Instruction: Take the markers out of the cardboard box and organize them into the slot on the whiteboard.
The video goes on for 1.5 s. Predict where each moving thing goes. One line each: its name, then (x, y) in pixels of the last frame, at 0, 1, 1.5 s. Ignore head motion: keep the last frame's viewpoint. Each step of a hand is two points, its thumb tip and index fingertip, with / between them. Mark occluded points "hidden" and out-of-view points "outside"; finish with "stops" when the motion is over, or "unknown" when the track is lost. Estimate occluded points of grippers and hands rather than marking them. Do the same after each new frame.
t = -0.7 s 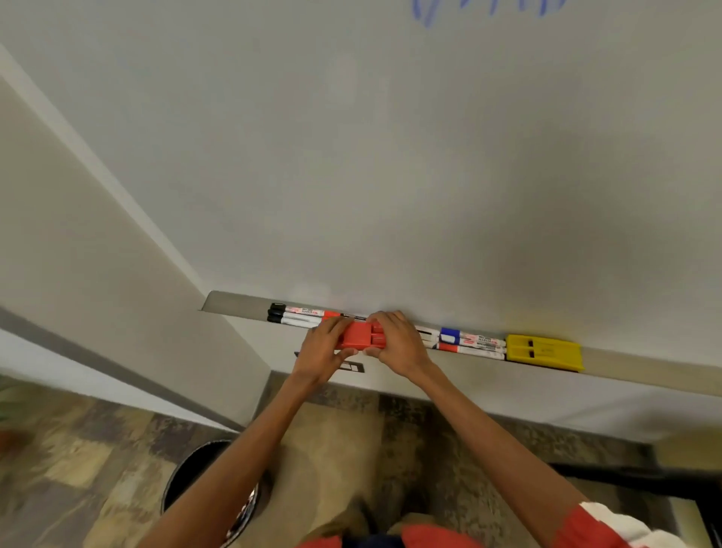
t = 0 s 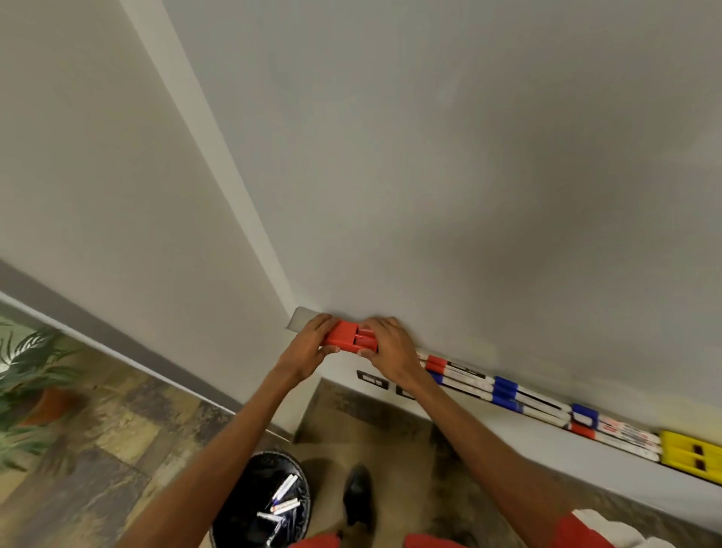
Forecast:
red whiteboard eraser: (351, 337) (332, 329) (326, 328)
left hand: (338, 348)/(336, 318) (322, 339)/(328, 312) (344, 337)/(341, 309)
right hand: (357, 353)/(364, 326) (343, 346)/(346, 327) (364, 341)/(371, 329)

